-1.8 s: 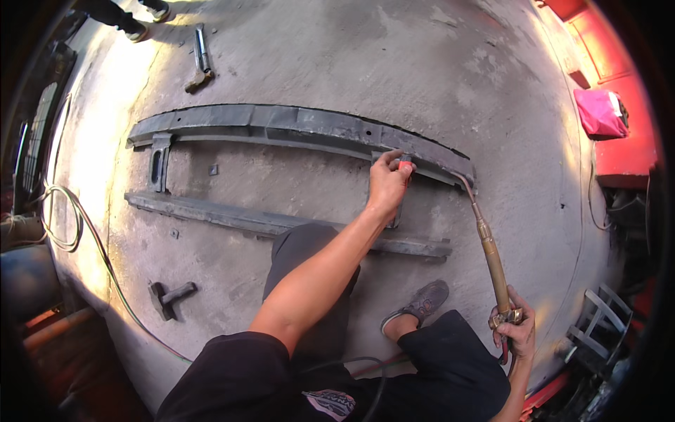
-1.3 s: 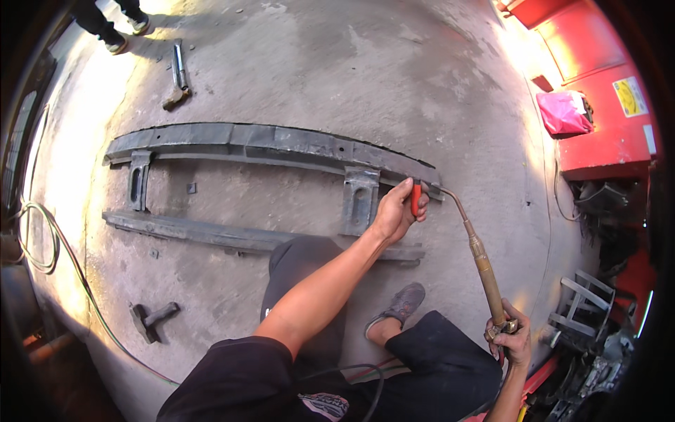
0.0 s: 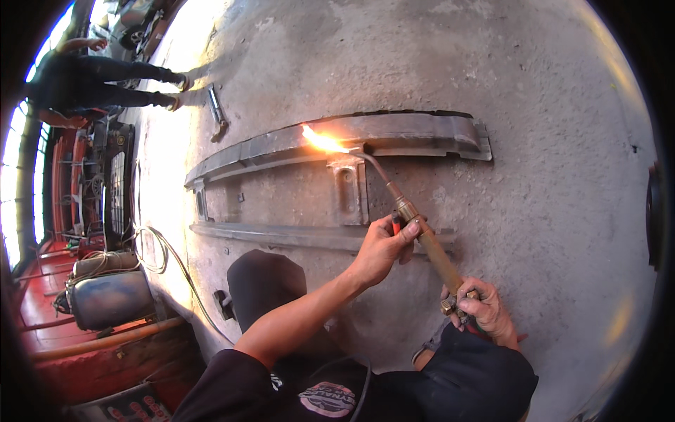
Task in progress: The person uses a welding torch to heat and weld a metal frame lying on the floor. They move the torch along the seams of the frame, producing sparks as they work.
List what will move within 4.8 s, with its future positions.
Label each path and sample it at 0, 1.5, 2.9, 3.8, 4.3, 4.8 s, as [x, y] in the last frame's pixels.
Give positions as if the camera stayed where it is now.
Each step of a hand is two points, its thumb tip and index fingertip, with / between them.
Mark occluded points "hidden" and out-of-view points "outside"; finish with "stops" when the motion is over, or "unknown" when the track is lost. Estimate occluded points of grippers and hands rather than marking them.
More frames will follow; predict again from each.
brass gas welding torch: [419, 226] [425, 214] [394, 233] [458, 196] [415, 222] [414, 216]
small red lighter: [397, 225] [410, 232] [381, 253] [347, 172] [399, 235] [392, 230]
left hand: [418, 222]/[423, 226] [431, 231]/[434, 237] [401, 252]/[405, 253] [344, 173]/[352, 162] [418, 228]/[416, 241] [413, 220]/[418, 232]
right hand: [461, 302]/[461, 305] [477, 292]/[465, 254] [436, 306]/[426, 268] [478, 289]/[482, 234] [432, 293]/[434, 254] [438, 276]/[431, 247]

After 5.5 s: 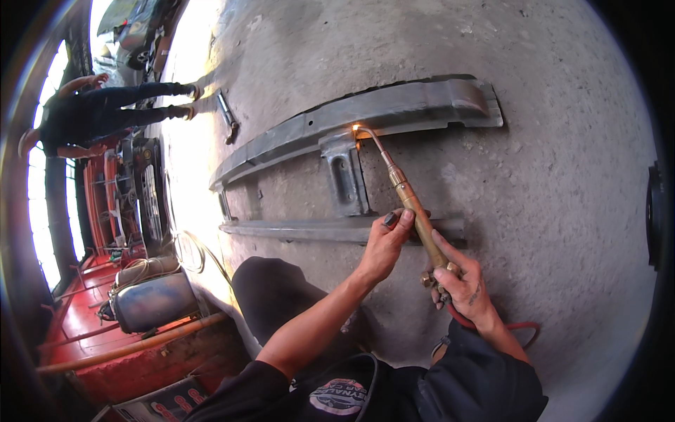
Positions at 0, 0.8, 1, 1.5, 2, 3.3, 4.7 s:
left hand: [411, 210]/[426, 215] [406, 209]/[423, 215] [403, 208]/[419, 215] [399, 211]/[412, 217] [399, 210]/[411, 218] [417, 209]/[432, 214] [415, 211]/[431, 215]
right hand: [439, 273]/[433, 233] [424, 281]/[428, 237] [424, 281]/[427, 236] [430, 280]/[428, 235] [430, 278]/[430, 232] [446, 271]/[442, 231] [441, 274]/[440, 233]

